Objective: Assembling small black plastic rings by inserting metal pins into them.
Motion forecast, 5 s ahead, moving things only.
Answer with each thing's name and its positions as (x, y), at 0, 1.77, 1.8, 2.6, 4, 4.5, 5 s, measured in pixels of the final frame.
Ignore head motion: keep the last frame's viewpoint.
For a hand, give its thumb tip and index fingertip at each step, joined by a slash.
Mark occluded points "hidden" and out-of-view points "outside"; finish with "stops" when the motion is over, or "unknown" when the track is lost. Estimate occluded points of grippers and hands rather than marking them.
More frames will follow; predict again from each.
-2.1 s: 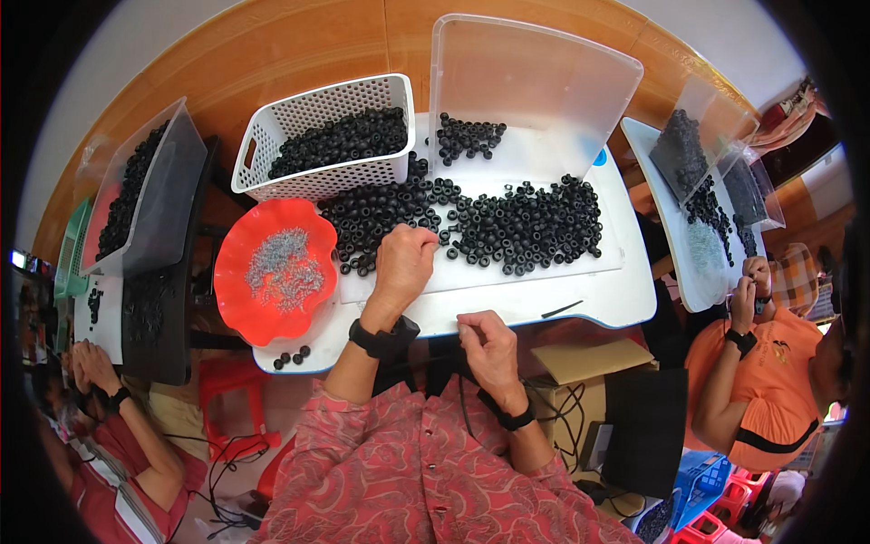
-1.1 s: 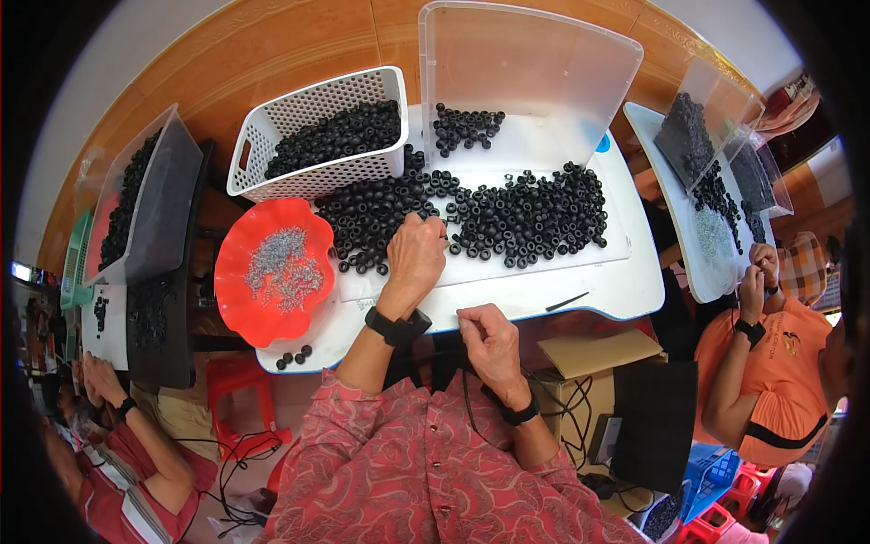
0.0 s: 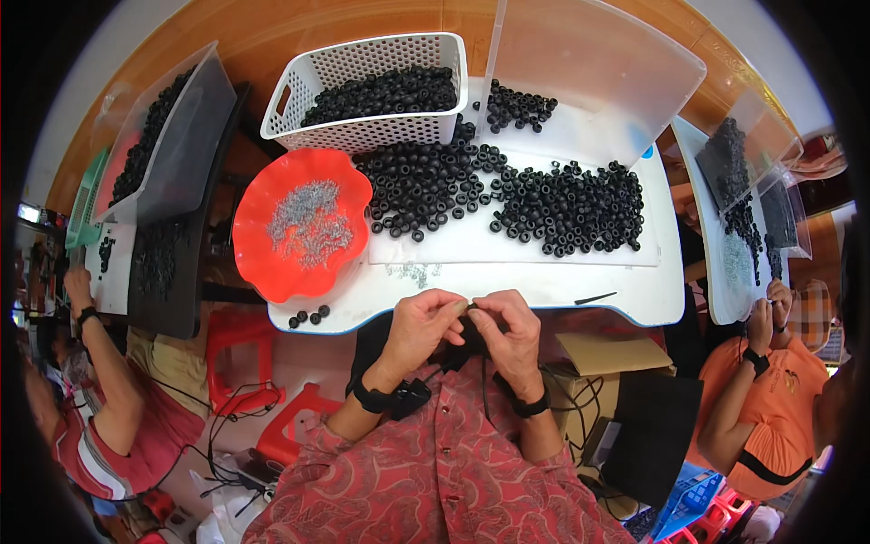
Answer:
small black plastic plug: (468, 307) hidden hidden (487, 278) stops
round black plastic ring: hidden hidden hidden hidden (479, 282) (476, 303) (471, 317)
small metal spring pin: hidden hidden hidden (496, 280) (488, 289) (482, 302) (472, 317)
left hand: (462, 306)/(469, 305) (453, 280)/(450, 275) (453, 281)/(450, 275) (479, 243)/(479, 231) (466, 281)/(478, 271) (467, 304)/(476, 294) (458, 313)/(474, 303)
right hand: (478, 312)/(480, 300) (471, 286)/(468, 275) (470, 286)/(467, 276) (502, 284)/(506, 276) (493, 297)/(498, 289) (484, 313)/(490, 308) (481, 319)/(486, 317)

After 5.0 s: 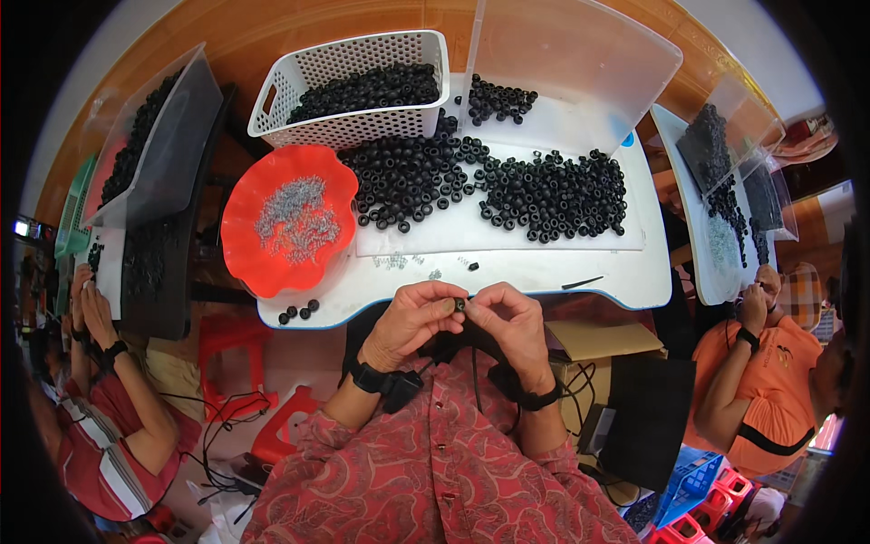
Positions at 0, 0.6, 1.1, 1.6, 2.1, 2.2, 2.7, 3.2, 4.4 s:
small black plastic plug: (473, 267) (479, 267) (472, 281) (476, 283) (466, 288) (467, 288) (467, 289) (466, 290) (463, 295)
round black plastic ring: (459, 305) (454, 294) (462, 292) (464, 294) (457, 287) (458, 287) (461, 289) stops
small metal spring pin: (461, 305) (454, 294) (465, 290) (468, 290) (460, 287) (461, 287) hidden hidden hidden
left hand: (446, 302)/(462, 291) (440, 293)/(457, 277) (451, 293)/(466, 274) (450, 294)/(467, 275) (441, 285)/(459, 273) (442, 286)/(460, 274) (446, 288)/(463, 274) (446, 290)/(461, 276) (447, 293)/(456, 286)
right hand: (470, 307)/(475, 305) (486, 274)/(487, 265) (479, 288)/(481, 277) (479, 289)/(479, 274) (471, 294)/(473, 280) (470, 294)/(471, 281) stops

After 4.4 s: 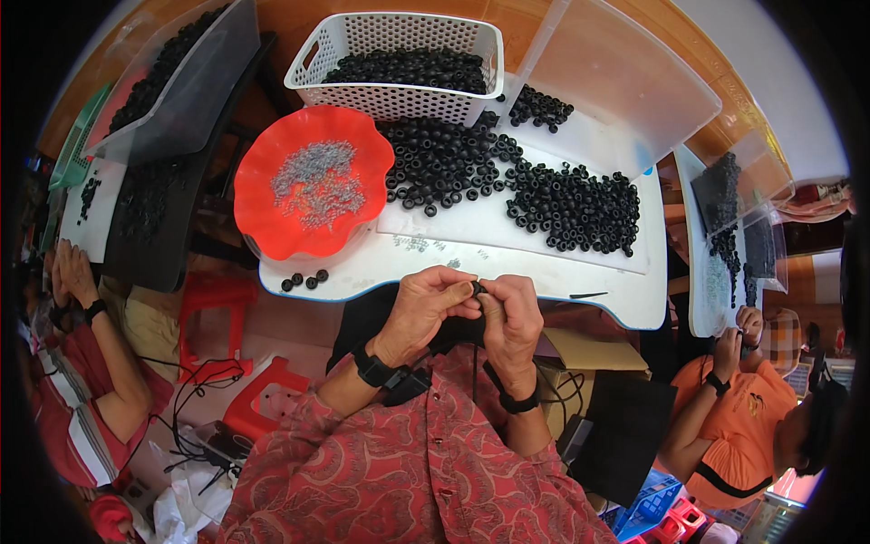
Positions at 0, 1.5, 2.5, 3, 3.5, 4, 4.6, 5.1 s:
small black plastic plug: (481, 288) hidden (462, 294) (470, 299) (471, 302) (470, 298) hidden hidden
left hand: (463, 284)/(472, 278) (454, 283)/(472, 275) (446, 287)/(469, 283) (450, 290)/(457, 287) (452, 294)/(456, 293) (456, 293)/(474, 276) (455, 293)/(469, 282) (452, 285)/(469, 277)
right hand: (486, 292)/(488, 281) (481, 300)/(483, 288) (454, 305)/(454, 266) (466, 312)/(471, 284) (467, 306)/(470, 286) (462, 314)/(487, 269) (438, 307)/(452, 264) (438, 297)/(448, 259)

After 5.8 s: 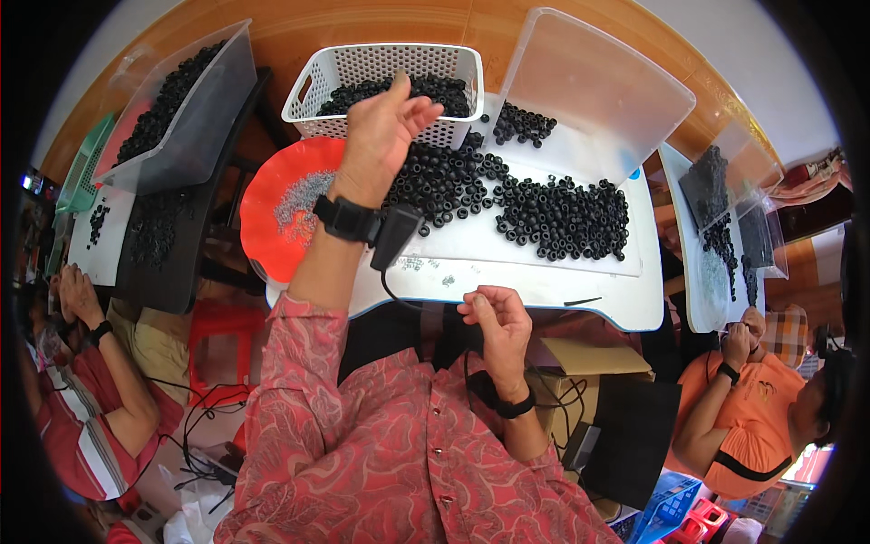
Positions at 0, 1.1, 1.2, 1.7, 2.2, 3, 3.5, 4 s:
round black plastic ring: hidden hidden hidden hidden (486, 240) (474, 269) (476, 283) (463, 309)
left hand: (401, 75)/(414, 89) (477, 273)/(475, 274) (481, 272)/(478, 276) (488, 238)/(500, 225) (491, 250)/(486, 234) (463, 267)/(478, 256) (465, 281)/(478, 271) (455, 306)/(469, 301)
right hand: (476, 299)/(478, 289) (485, 285)/(489, 279) (488, 283)/(493, 278) (495, 287)/(499, 285) (491, 288)/(497, 284) (496, 289)/(497, 283) (486, 293)/(490, 287) (465, 313)/(470, 309)

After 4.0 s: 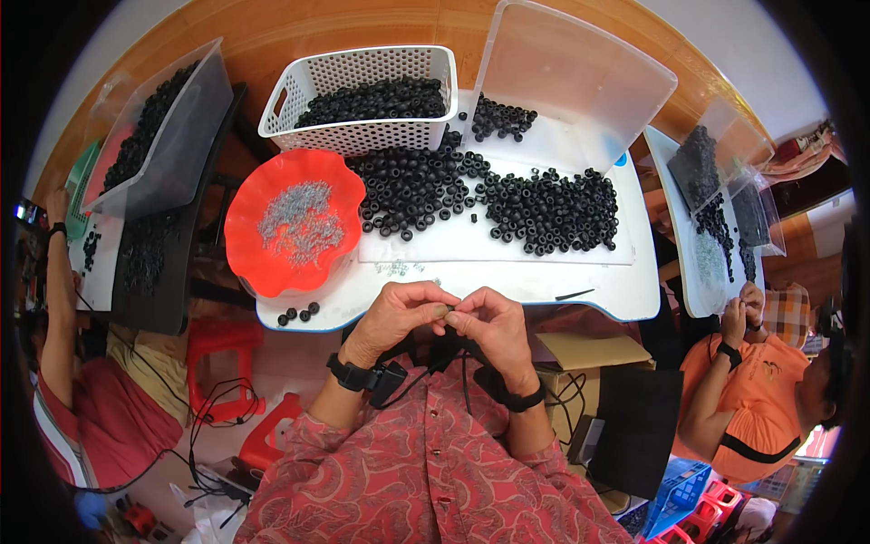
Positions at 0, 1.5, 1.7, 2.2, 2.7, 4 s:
round black plastic ring: (450, 310) (436, 299) (438, 293) (448, 295) (452, 294) (455, 293)
small black plastic plug: (474, 218) (477, 233) (468, 253) (461, 283) (464, 283) (460, 292)
small metal spring pin: hidden (436, 299) (439, 292) (451, 295) (454, 294) hidden
left hand: (442, 308)/(455, 301) (424, 294)/(442, 285) (425, 291)/(444, 279) (435, 290)/(454, 277) stops
right hand: (452, 314)/(458, 309) (484, 235)/(485, 224) (477, 257)/(472, 242) (467, 287)/(465, 271) (470, 284)/(466, 273) (466, 301)/(468, 288)

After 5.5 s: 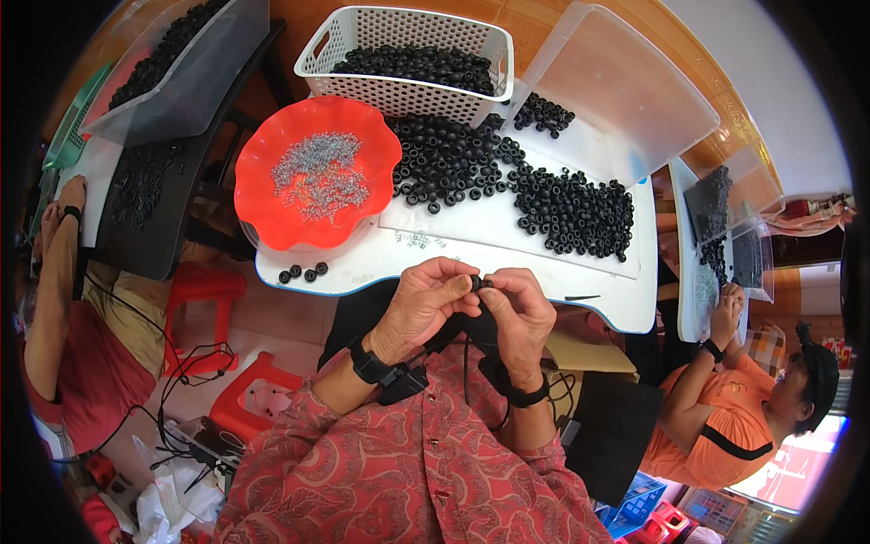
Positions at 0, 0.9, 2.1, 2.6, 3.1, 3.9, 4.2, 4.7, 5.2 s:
round black plastic ring: (476, 283) (473, 279) (471, 279) (469, 278) (469, 279) (466, 281) (462, 282) (460, 283) (456, 293)
small black plastic plug: (487, 283) (484, 282) (480, 281) (478, 280) (478, 279) (472, 283) (469, 284) (465, 285) hidden
left hand: (461, 278)/(472, 270) (458, 273)/(474, 266) (456, 272)/(475, 266) (454, 270)/(473, 263) (454, 270)/(473, 267) (452, 274)/(471, 267) (449, 276)/(466, 267) (447, 277)/(457, 273) (443, 288)/(455, 280)
right hand: (484, 290)/(490, 280) (484, 291)/(487, 279) (481, 289)/(487, 279) (479, 287)/(484, 277) (479, 288)/(482, 277) (474, 289)/(481, 281) (471, 290)/(476, 280) (469, 292)/(472, 280) (464, 301)/(465, 288)

